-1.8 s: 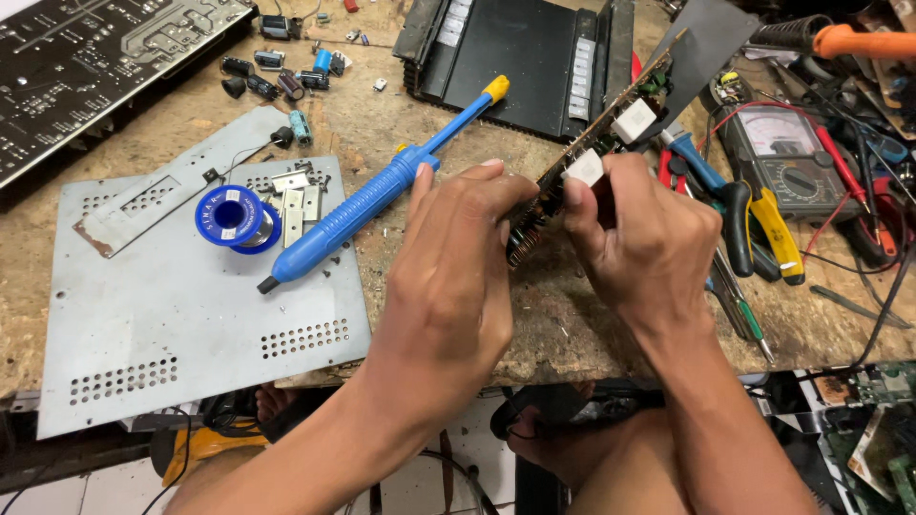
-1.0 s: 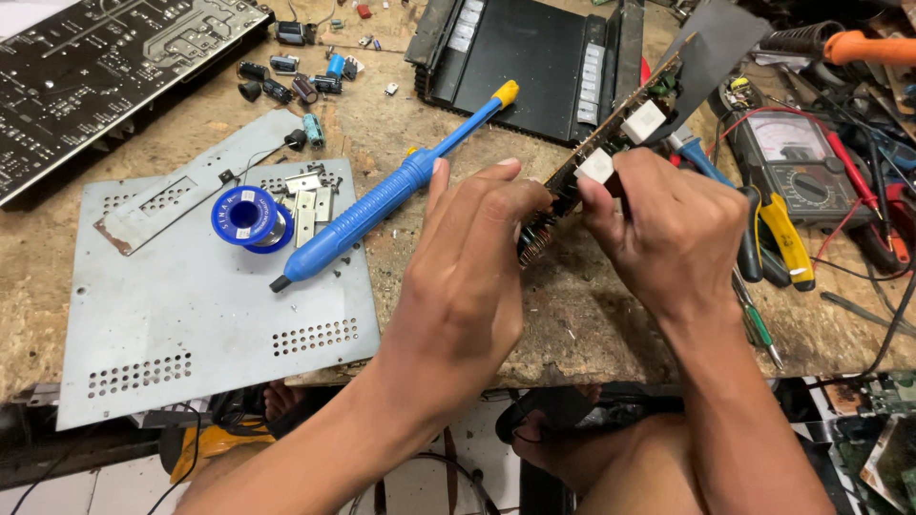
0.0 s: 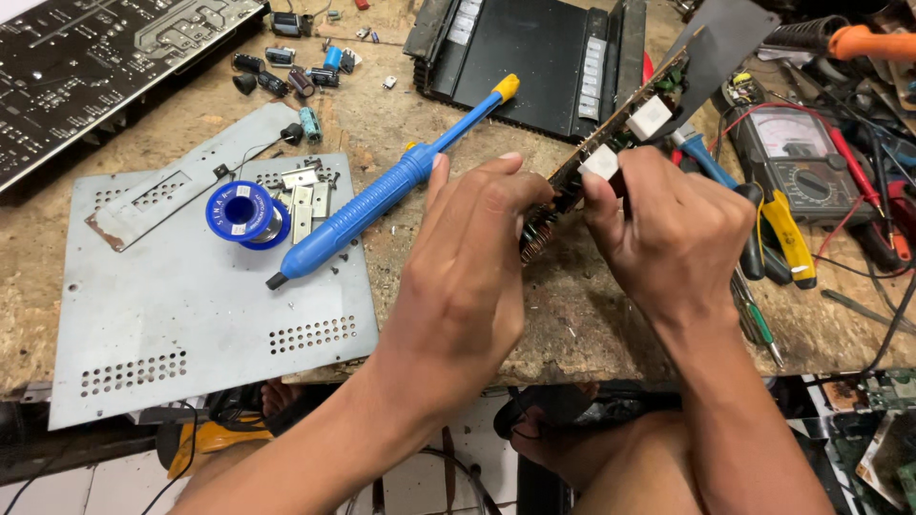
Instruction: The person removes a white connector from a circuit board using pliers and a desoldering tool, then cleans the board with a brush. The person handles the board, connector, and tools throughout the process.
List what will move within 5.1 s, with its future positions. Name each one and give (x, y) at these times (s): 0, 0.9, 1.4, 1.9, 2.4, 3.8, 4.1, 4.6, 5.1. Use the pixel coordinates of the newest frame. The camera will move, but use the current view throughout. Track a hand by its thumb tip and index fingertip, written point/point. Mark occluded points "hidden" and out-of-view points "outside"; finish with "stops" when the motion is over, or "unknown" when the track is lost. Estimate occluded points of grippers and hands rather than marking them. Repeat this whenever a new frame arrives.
circuit board with gray metal end plate: (615, 140) (615, 141) (619, 140) (614, 143) (631, 145) (621, 138) (631, 139) (633, 135) (639, 145)
white rectangular connector: (600, 163) (602, 161) (602, 162) (606, 160) (618, 164) (605, 162) (612, 166) (617, 159) (618, 171)
left hand: (498, 231)/(548, 202) (500, 227)/(542, 200) (511, 224)/(549, 200) (502, 231)/(548, 202) (511, 249)/(563, 220) (507, 232)/(556, 207) (511, 240)/(562, 211) (516, 226)/(555, 207) (516, 237)/(556, 206)
right hand: (589, 180)/(631, 192) (578, 186)/(633, 153) (587, 169)/(621, 156) (594, 164)/(630, 172) (605, 172)/(626, 211) (591, 171)/(624, 162) (603, 178)/(630, 166) (604, 179)/(624, 166) (607, 180)/(631, 170)

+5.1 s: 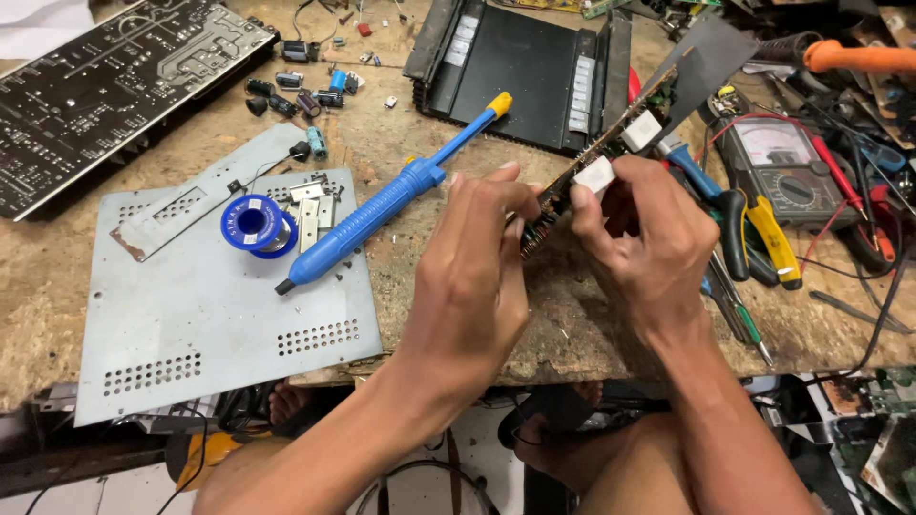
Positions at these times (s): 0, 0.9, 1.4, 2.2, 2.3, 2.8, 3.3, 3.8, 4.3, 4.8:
circuit board with gray metal end plate: (610, 152) (619, 154) (626, 153) (541, 145) (534, 146) (542, 158) (533, 155) (537, 157) (534, 168) (533, 175)
yellow and black cutting pliers: (751, 216) (751, 216) (751, 216) (765, 222) (760, 214) (790, 207) (827, 208) (648, 206) (676, 213) (616, 267)
white rectangular connector: (595, 176) (597, 175) (601, 177) (531, 127) (523, 126) (529, 154) (514, 161) (515, 170) (515, 177) (504, 182)
left hand: (501, 237)/(533, 206) (511, 237)/(532, 225) (524, 233)/(545, 226) (424, 141)/(438, 119) (413, 145)/(431, 131) (400, 168)/(441, 150) (499, 197)/(487, 165) (540, 179)/(485, 166) (533, 180)/(485, 163) (530, 190)/(479, 169)
right hand: (584, 184)/(608, 176) (599, 183)/(603, 178) (590, 185)/(611, 185) (769, 242)/(769, 242) (760, 231)/(764, 244) (802, 206)/(804, 197) (833, 246)/(802, 206) (629, 233)/(660, 225) (634, 242)/(730, 209) (595, 302)/(600, 313)

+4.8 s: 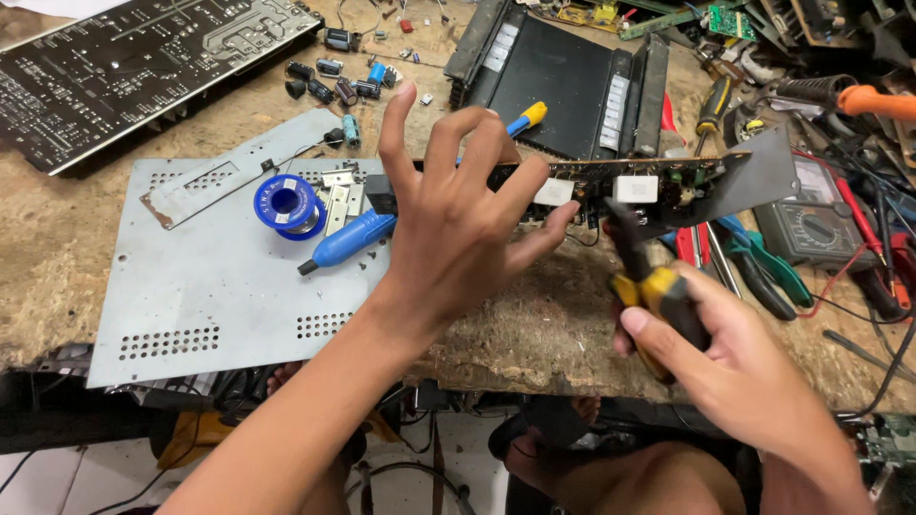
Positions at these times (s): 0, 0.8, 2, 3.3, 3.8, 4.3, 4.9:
circuit board with gray metal end plate: (584, 186) (580, 205) stops
yellow and black cutting pliers: (650, 286) (654, 256) (651, 243) (645, 239) (624, 255) (627, 264) (605, 277)
white rectangular connector: (554, 190) (555, 210) (549, 214) (549, 207) (551, 212) (549, 212) (549, 203)
left hand: (578, 201)/(532, 175) (580, 223)/(526, 191) (571, 221)/(519, 209) (561, 215)/(518, 201) (578, 228)/(518, 203) (576, 225)/(513, 209) (577, 213)/(513, 199)
right hand: (628, 319)/(630, 331) (667, 295)/(688, 301) (687, 269)/(706, 286) (666, 250)/(690, 285) (647, 272)/(678, 315) (639, 274)/(660, 332) (650, 259)/(603, 315)

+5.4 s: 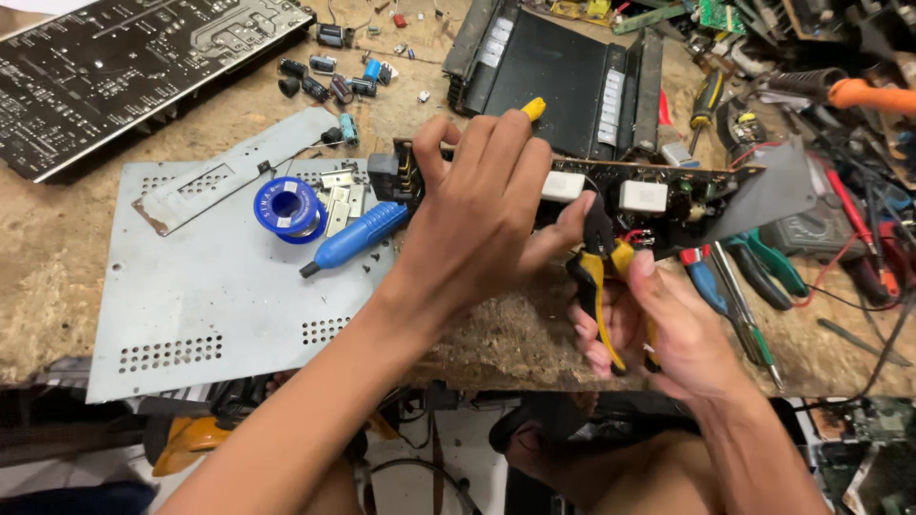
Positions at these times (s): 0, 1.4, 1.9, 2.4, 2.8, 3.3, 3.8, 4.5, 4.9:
yellow and black cutting pliers: (604, 263) (754, 244) (719, 263) stops
white rectangular connector: (563, 186) (570, 185) (570, 177) (560, 188) (563, 186) (566, 178) (568, 173) (566, 162) (566, 157)
left hand: (591, 191)/(526, 185) (606, 200)/(535, 183) (609, 205)/(544, 173) (500, 189)/(520, 150) (546, 221)/(523, 165) (579, 199)/(514, 171) (578, 188)/(518, 170) (488, 156)/(530, 124) (477, 148)/(530, 108)
right hand: (637, 256)/(580, 295) (725, 243)/(756, 239) (858, 238)/(881, 198) (573, 198)/(599, 161) (589, 172)/(595, 166) (596, 163)/(597, 168) (593, 164)/(599, 157) (528, 182)/(596, 189) (546, 159)/(593, 179)

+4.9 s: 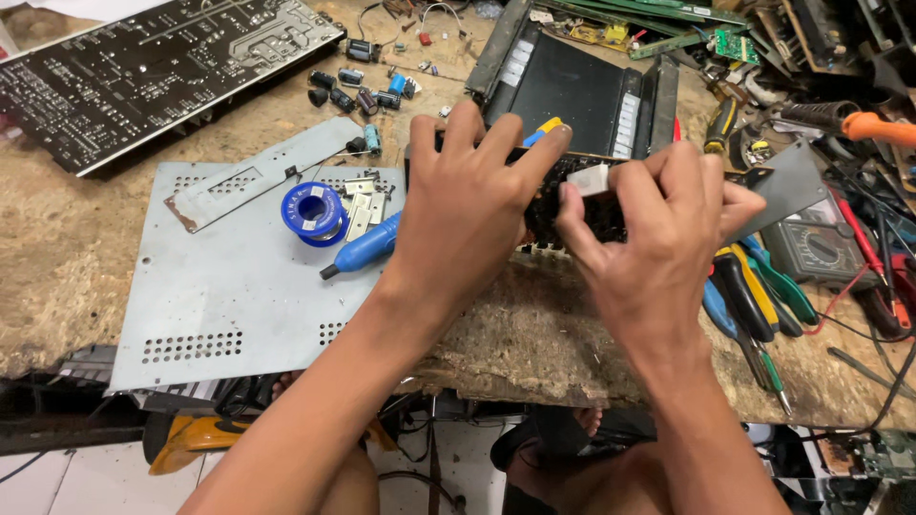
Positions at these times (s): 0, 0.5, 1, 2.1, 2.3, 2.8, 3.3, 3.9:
circuit board with gray metal end plate: (601, 200) (602, 198) (593, 191) (594, 197) (594, 195) (612, 187) (653, 225) (634, 229)
white rectangular connector: (588, 180) (589, 177) (586, 171) (577, 171) (577, 175) (610, 186) (617, 209) (626, 235)
left hand: (504, 168)/(556, 132) (502, 171)/(558, 128) (510, 163)/(556, 130) (504, 164)/(540, 150) (520, 161)/(536, 154) (598, 177)/(560, 173) (625, 212)/(594, 210) (575, 226)/(571, 219)
right hand: (569, 181)/(614, 201) (564, 187)/(617, 190) (573, 183)/(606, 160) (574, 182)/(602, 206) (568, 172)/(611, 190) (616, 188)/(633, 232) (673, 234)/(666, 280) (633, 247)/(646, 286)

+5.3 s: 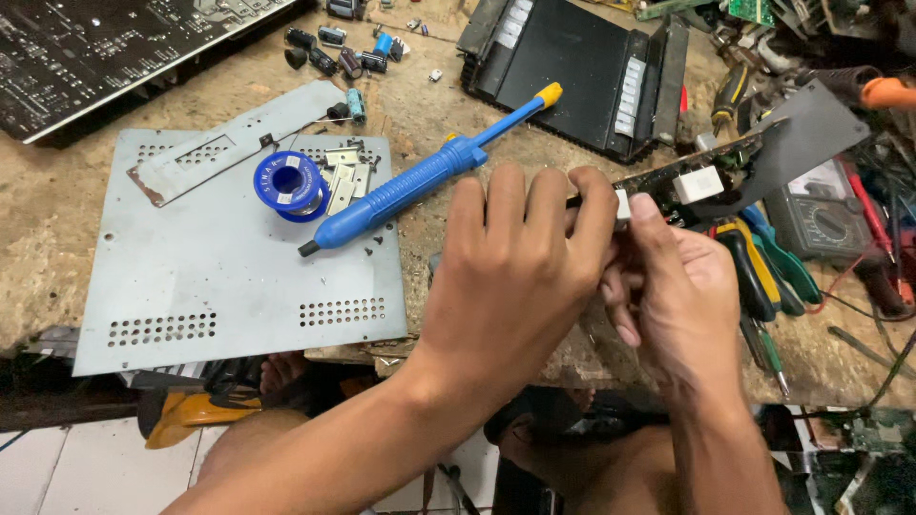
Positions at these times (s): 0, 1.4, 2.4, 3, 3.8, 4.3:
circuit board with gray metal end plate: (644, 192) (660, 214) (674, 227) (673, 223) (662, 250) (666, 248)
white rectangular connector: (621, 205) (647, 225) (657, 246) (646, 241) stops
left hand: (574, 196)/(573, 182) (597, 206)/(580, 212) (593, 198)/(591, 217) (584, 204)/(587, 226) (597, 202)/(596, 215) (595, 206)/(592, 214)
right hand: (643, 197)/(616, 277) (636, 218)/(657, 266) (676, 235)/(664, 293) (675, 228)/(642, 284) (612, 240)/(693, 188) (627, 246)/(675, 239)

